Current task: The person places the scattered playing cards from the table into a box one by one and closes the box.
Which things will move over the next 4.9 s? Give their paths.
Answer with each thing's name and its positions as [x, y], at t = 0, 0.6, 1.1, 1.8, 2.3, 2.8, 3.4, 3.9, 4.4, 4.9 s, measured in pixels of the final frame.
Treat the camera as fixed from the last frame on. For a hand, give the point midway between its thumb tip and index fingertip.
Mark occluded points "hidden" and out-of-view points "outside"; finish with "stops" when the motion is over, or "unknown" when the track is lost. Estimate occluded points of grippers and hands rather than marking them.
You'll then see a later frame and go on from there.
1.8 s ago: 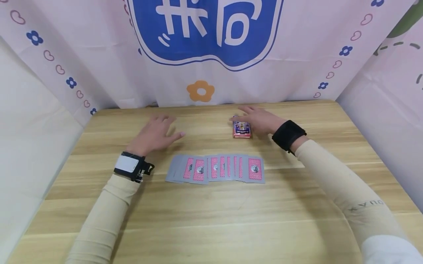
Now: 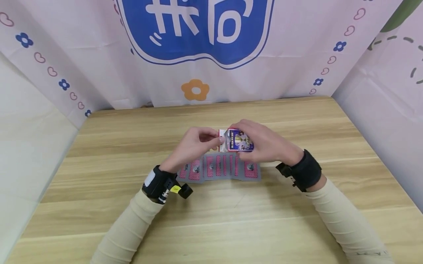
purple and red card box: [241, 141] [238, 143] [244, 134] [245, 137] [243, 140] [245, 139] [260, 140] [275, 148] stops
pink-backed playing card: [251, 168] [251, 168] [251, 168] [251, 168] [251, 168] [251, 168] [251, 168] [251, 168] [253, 166] [247, 155]
left hand: [217, 139] [214, 144] [219, 141] [224, 134] [223, 140] [223, 140] [227, 136] [239, 156] [244, 159] [239, 152]
right hand: [228, 142] [223, 141] [227, 134] [228, 135] [225, 141] [227, 142] [242, 142] [259, 150] stops

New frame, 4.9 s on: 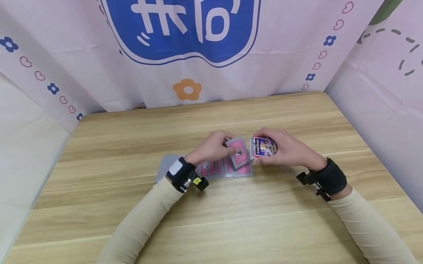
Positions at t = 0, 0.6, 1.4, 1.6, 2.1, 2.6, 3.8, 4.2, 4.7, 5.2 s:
pink-backed playing card: [239, 153] [231, 143] [237, 146] [240, 149] [245, 147] [247, 149] hidden hidden hidden hidden
pink-backed playing card: [243, 168] [243, 168] [243, 168] [243, 168] [243, 168] [243, 168] [241, 164] [239, 162] [237, 150] [228, 139]
left hand: [231, 150] [222, 137] [229, 140] [234, 143] [230, 145] [241, 149] [233, 157] [231, 157] [235, 150] [223, 132]

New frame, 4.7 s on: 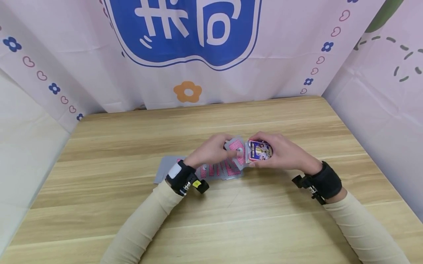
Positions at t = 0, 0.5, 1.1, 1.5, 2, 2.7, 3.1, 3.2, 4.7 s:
pink-backed playing card: [237, 152] [228, 140] [234, 144] [232, 144] [239, 147] [247, 148] [247, 152] [246, 152] hidden
left hand: [234, 151] [223, 134] [228, 138] [227, 138] [233, 142] [233, 146] [238, 152] [239, 153] [223, 158]

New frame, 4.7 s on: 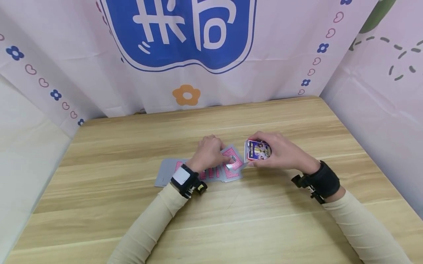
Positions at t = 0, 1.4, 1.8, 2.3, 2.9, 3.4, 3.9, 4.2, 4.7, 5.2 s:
pink-backed playing card: [232, 159] [234, 142] [239, 147] [245, 144] [245, 148] hidden hidden hidden hidden hidden
pink-backed playing card: [231, 172] [231, 172] [231, 172] [231, 172] [231, 172] [231, 172] [231, 172] [232, 169] [231, 168] [231, 149]
left hand: [222, 160] [228, 138] [235, 143] [228, 143] [235, 152] [238, 153] [223, 158] [222, 164] [221, 167] [225, 142]

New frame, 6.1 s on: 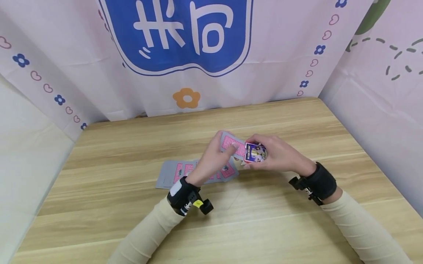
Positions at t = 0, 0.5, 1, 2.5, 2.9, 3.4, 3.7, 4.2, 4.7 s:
pink-backed playing card: [226, 169] [226, 169] [226, 169] [226, 169] [225, 168] [223, 164] [220, 160] [228, 149] [234, 149]
left hand: [230, 140] [233, 143] [228, 141] [223, 155] [218, 162] [215, 164] [215, 158] [222, 146] [229, 144]

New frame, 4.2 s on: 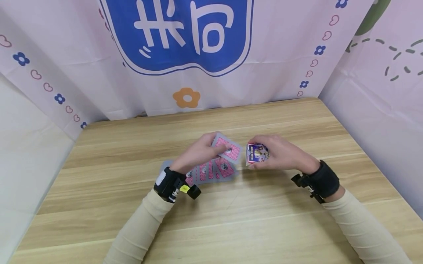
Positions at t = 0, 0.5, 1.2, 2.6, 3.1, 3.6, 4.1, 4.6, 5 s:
pink-backed playing card: [228, 149] [234, 149] [248, 147] [243, 153] hidden hidden hidden hidden hidden
pink-backed playing card: [224, 168] [224, 168] [224, 168] [224, 168] [224, 168] [223, 167] [220, 163] [225, 150] [229, 147]
left hand: [222, 146] [229, 144] [229, 145] [238, 155] [219, 155] [212, 165] [212, 158] [219, 140] [220, 136]

